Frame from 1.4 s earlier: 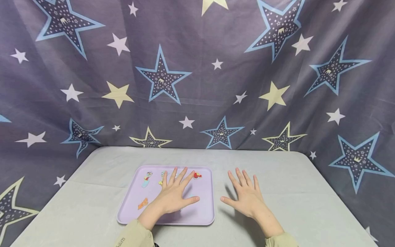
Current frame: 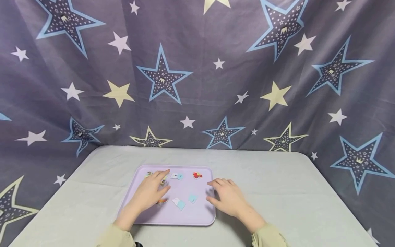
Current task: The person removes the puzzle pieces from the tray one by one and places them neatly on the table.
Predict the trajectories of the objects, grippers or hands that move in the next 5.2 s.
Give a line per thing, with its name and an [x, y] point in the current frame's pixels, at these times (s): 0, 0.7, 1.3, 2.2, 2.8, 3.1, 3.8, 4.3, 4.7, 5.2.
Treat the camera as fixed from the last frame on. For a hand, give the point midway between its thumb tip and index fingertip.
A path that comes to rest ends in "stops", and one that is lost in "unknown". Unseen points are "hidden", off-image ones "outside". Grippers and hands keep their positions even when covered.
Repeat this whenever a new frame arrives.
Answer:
small light blue puzzle piece: [193, 198] [193, 198] [193, 198] [193, 198] [197, 195] [201, 188] [216, 178] [223, 174] [226, 173] [227, 172]
left hand: [166, 177] [143, 178] [131, 181] [127, 188] stops
right hand: [204, 189] [192, 199] [189, 199] [189, 199] [193, 195] [197, 189] [211, 178] [218, 175] [222, 173] [223, 172]

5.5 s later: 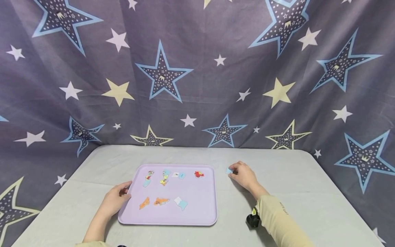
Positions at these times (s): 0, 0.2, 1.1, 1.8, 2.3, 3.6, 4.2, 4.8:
right hand: [225, 171] [225, 171] [225, 171] [209, 176] [193, 187] [179, 204] [180, 203] [182, 201]

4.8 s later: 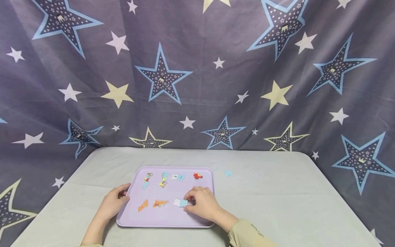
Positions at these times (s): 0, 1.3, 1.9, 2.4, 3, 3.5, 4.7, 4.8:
white and blue puzzle piece: [181, 203] [205, 185] [220, 180] [229, 177] [236, 175] stops
right hand: [181, 204] [206, 185] [220, 180] [229, 178] [236, 176] [239, 175] [232, 172] [228, 172]

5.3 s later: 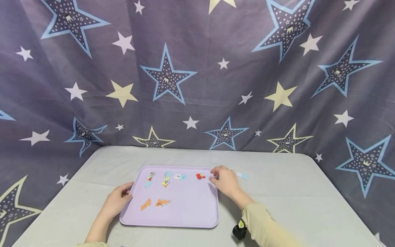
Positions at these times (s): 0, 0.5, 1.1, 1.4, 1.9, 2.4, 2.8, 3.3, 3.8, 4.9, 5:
red puzzle piece: [201, 176] [201, 176] [200, 177] [200, 177] [200, 177] [201, 178] [203, 178] [214, 174] [230, 172] [254, 176] [254, 176]
right hand: [207, 175] [197, 177] [196, 178] [196, 177] [197, 178] [198, 178] [200, 178] [210, 174] [226, 173] [251, 175] [251, 176]

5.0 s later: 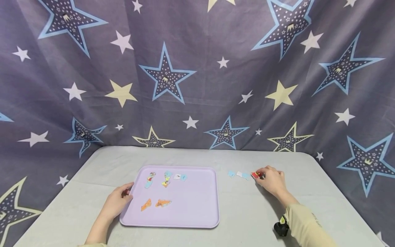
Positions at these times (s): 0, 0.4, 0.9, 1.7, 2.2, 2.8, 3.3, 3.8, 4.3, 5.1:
right hand: [252, 175] [252, 175] [251, 175] [223, 175] [201, 181] [174, 193] [166, 199] [164, 200] [162, 201] [166, 198]

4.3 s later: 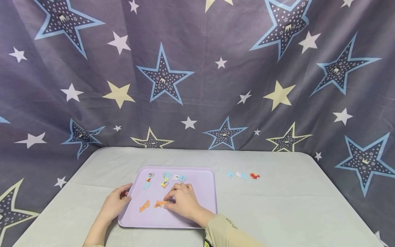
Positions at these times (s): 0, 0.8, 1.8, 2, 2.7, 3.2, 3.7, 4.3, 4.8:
orange puzzle piece: [160, 204] [164, 201] [186, 194] [194, 190] [221, 182] [237, 178] [247, 177] [259, 175] [265, 174]
right hand: [161, 203] [165, 200] [186, 192] [193, 189] [220, 182] [237, 179] [246, 177] [258, 175] [265, 175]

